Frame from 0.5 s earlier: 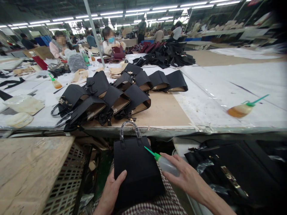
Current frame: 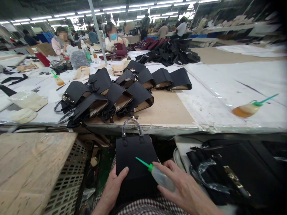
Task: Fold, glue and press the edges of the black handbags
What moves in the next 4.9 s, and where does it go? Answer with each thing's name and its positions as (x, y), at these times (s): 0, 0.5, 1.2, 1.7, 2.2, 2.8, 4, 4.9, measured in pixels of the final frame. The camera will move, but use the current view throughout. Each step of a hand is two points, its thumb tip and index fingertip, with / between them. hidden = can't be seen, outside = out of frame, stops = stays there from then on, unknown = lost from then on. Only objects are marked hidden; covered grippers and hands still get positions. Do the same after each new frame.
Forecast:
black handbag with plastic-wrapped handles: (136, 167) (136, 167) (140, 167) (141, 163) (142, 159) (137, 164) (135, 166) (133, 168)
whitish squeeze bottle with green nozzle: (162, 178) (158, 182) (173, 166) (237, 110) (215, 103) stops
right hand: (165, 184)/(154, 164) (161, 189)/(151, 167) (171, 172)/(165, 153) (222, 107)/(231, 106) (208, 109)/(216, 105) (135, 201)/(130, 170) (138, 168)/(138, 153) (133, 164)/(136, 150)

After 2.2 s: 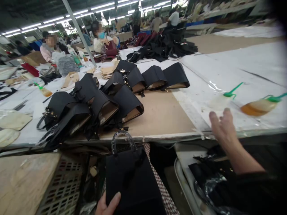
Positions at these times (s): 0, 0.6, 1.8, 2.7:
black handbag with plastic-wrapped handles: (133, 182) (125, 192) (125, 193) (123, 195)
left hand: (119, 189)/(119, 184) (112, 199)/(113, 185) (114, 193)/(116, 181) (112, 191)/(115, 181)
right hand: (210, 114)/(220, 107) outside/(114, 207) (129, 195)/(129, 174) (123, 188)/(127, 169)

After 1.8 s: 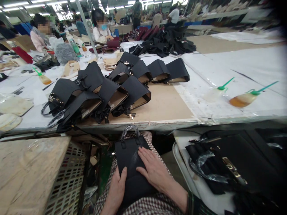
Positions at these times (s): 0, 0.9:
right hand: (138, 168)/(137, 153) (133, 164)/(135, 149)

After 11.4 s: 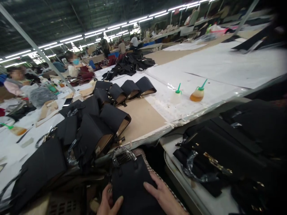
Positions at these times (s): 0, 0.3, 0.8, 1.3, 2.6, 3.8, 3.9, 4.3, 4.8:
black handbag with plastic-wrapped handles: (133, 186) (132, 194) (131, 198) (135, 199) (132, 202) (128, 202) (126, 202) (131, 202) (132, 201)
left hand: (118, 191)/(113, 181) (144, 209)/(144, 188) (155, 189)/(148, 167) outside/(140, 199) (144, 200)/(143, 177) (153, 208)/(148, 181) (161, 206)/(155, 177) (153, 185)/(148, 167) (155, 189)/(153, 172)
right hand: (146, 183)/(142, 170) (144, 186)/(141, 175) (146, 190)/(143, 178) (146, 191)/(143, 181) (146, 194)/(142, 182) (145, 195)/(142, 181) unknown

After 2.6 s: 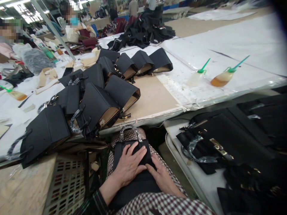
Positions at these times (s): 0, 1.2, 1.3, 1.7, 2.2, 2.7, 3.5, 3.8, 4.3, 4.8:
left hand: (145, 169)/(147, 151) (155, 177)/(152, 155) (164, 176)/(160, 153) (156, 158)/(153, 144) (158, 162)/(157, 149) (126, 171)/(124, 160) (117, 165)/(111, 156) (120, 160)/(112, 151) (139, 178)/(141, 165) (132, 180)/(138, 165)

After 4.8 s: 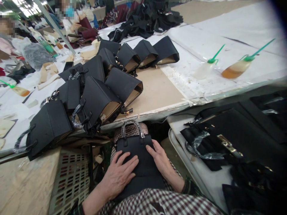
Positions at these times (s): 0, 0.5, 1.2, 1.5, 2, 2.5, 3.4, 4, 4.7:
black handbag with plastic-wrapped handles: (139, 164) (136, 165) (141, 165) (138, 167) (134, 180) (91, 184) (128, 196) (145, 189) (147, 169)
left hand: (134, 175)/(141, 161) (164, 183)/(161, 159) (154, 175)/(159, 169) (151, 177)/(157, 170) (130, 210)/(135, 183) (79, 203)/(80, 184) (87, 169)/(92, 150) (98, 182)/(108, 156) (124, 154)/(123, 154)
right hand: (147, 146)/(146, 141) (155, 141)/(150, 141) (152, 133)/(154, 142) (150, 143)/(150, 142) (144, 158)/(147, 157) (128, 184)/(126, 174) (144, 180)/(145, 179) (156, 161)/(154, 150) (155, 147)/(155, 143)

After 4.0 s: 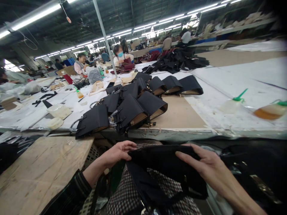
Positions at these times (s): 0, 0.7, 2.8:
black handbag with plastic-wrapped handles: (166, 173) (167, 167) (151, 187)
left hand: (131, 159)/(139, 146) (149, 149)/(148, 151) unknown
right hand: (178, 153)/(176, 151) (176, 150)/(176, 150) (170, 166)/(171, 178)

